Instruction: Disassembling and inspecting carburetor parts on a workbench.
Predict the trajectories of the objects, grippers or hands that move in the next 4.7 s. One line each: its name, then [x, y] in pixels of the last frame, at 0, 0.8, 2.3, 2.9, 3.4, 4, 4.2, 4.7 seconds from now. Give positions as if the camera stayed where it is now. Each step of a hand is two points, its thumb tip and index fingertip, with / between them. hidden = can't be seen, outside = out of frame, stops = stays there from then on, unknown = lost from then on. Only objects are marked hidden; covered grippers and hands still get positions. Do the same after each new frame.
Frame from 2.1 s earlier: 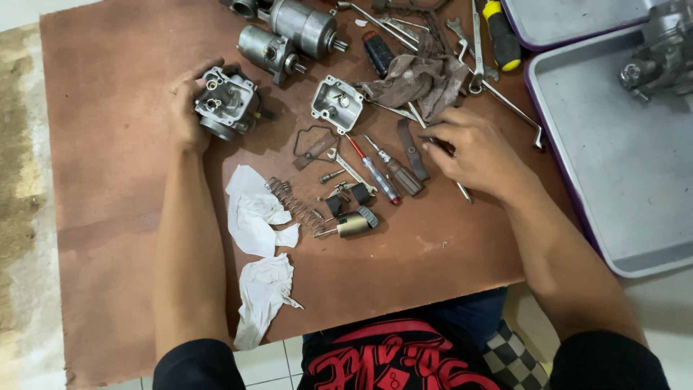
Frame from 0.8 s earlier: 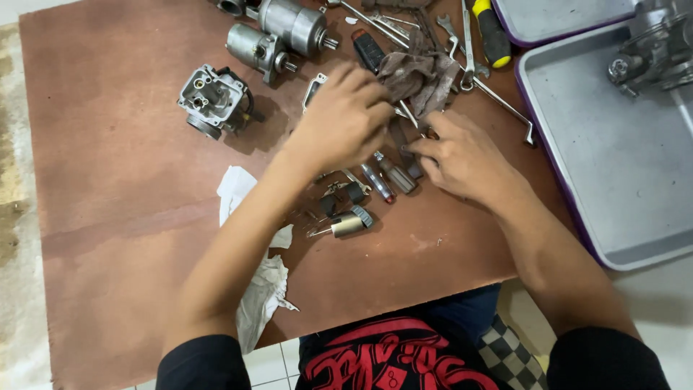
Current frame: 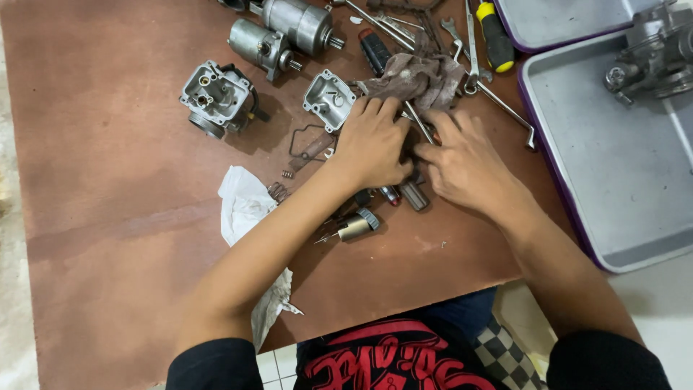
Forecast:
left hand: [406, 161]/[397, 129] [405, 169]/[397, 136] [401, 176]/[397, 143] stops
right hand: [435, 162]/[427, 157] [438, 165]/[417, 149] [441, 185]/[414, 154] [446, 194]/[417, 161] [441, 188]/[415, 160] [437, 184]/[413, 154] [440, 190]/[417, 164] [441, 195]/[417, 163]

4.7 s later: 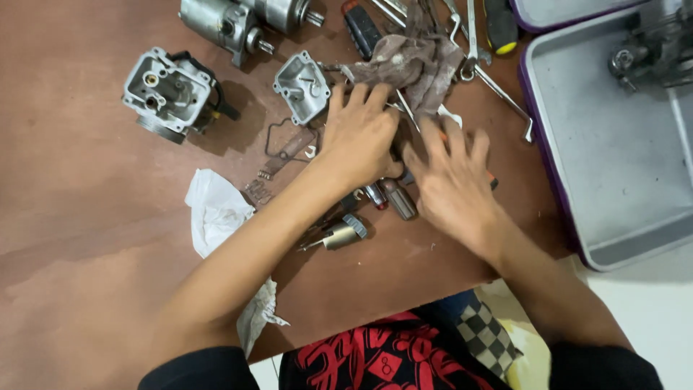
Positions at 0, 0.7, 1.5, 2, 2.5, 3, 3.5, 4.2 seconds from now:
right hand: [435, 185]/[410, 150] [435, 180]/[410, 145] [424, 144]/[419, 137] [410, 150]/[409, 143] [433, 149]/[413, 149] [438, 162]/[414, 145] [448, 184]/[413, 157] [446, 193]/[413, 159]

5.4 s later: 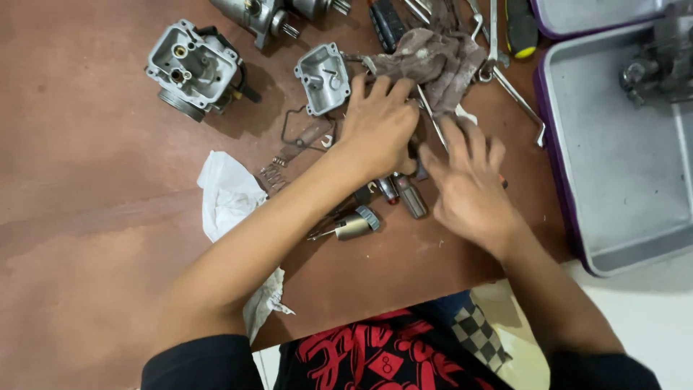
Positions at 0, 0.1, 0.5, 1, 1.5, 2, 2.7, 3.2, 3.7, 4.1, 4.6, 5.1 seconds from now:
right hand: [452, 190]/[424, 148] [446, 176]/[427, 145] [449, 190]/[426, 145] [448, 181]/[427, 143] [446, 178]/[423, 139] [450, 173]/[425, 142] [433, 142]/[425, 139] [455, 152]/[428, 138] [450, 159]/[425, 143] [446, 173]/[425, 153] [448, 168]/[426, 149] [451, 173]/[427, 147]

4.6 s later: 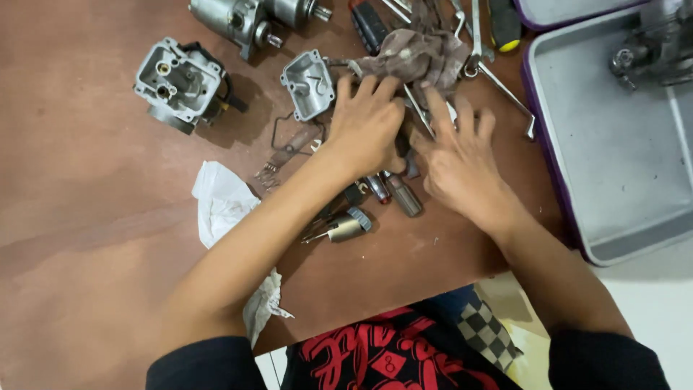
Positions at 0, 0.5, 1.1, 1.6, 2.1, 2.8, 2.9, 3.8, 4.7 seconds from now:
left hand: [389, 163]/[392, 114] [392, 164]/[394, 114] [389, 168]/[389, 116] [388, 169]/[390, 118] [390, 169]/[391, 118] [410, 127]/[410, 79] [359, 71]/[353, 17] outside [97, 20]/[101, 16]
right hand: [435, 155]/[413, 138] [439, 161]/[414, 136] [417, 139]/[410, 130] [407, 145]/[406, 134] [408, 149]/[412, 138] [432, 116]/[440, 101] [434, 112]/[432, 85] [171, 86]/[162, 74] [208, 73]/[154, 76]

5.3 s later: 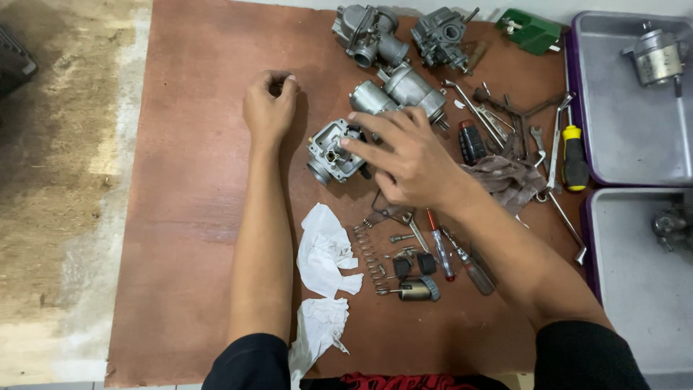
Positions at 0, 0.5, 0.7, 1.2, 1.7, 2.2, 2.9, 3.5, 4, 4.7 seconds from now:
round grey carburetor cap: [431, 288] [431, 288] [431, 288] [431, 288] [431, 288] [431, 288] [437, 297] [442, 303] [443, 299] [438, 297]
left hand: [290, 80]/[288, 80] [290, 89]/[289, 88] [294, 100]/[295, 100] [296, 107]/[298, 107] [299, 100]/[296, 112] [300, 99]/[300, 111] [301, 103]/[289, 117] [300, 102]/[295, 113] stops
right hand: [379, 151]/[340, 140] [427, 195]/[411, 178] [428, 296]/[423, 256] [431, 263]/[424, 255] [460, 268]/[448, 247] [440, 280]/[433, 259] [424, 312]/[420, 286] [425, 311]/[418, 277] [450, 315]/[443, 286] [445, 264]/[437, 244]

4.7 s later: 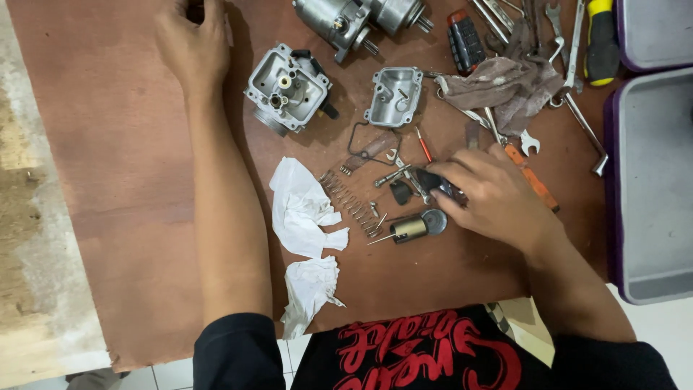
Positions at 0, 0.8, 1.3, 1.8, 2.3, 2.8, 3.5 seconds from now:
silver carburetor float bowl: [394, 96] [396, 104] [445, 83] [470, 81] [444, 118] [413, 114] [413, 108]
brown-handled screwdriver: [473, 201] [473, 201] [473, 201] [473, 201] [473, 201] [473, 201] [494, 158]
left hand: outside/[217, 7] outside/[213, 1] outside outside outside/[216, 1] outside [219, 0]/outside
right hand: [438, 188]/[428, 166] [402, 139]/[407, 66] [441, 122]/[480, 43] [470, 116]/[502, 34] [456, 142]/[419, 76] [425, 127]/[409, 87] [490, 171]/[505, 155]

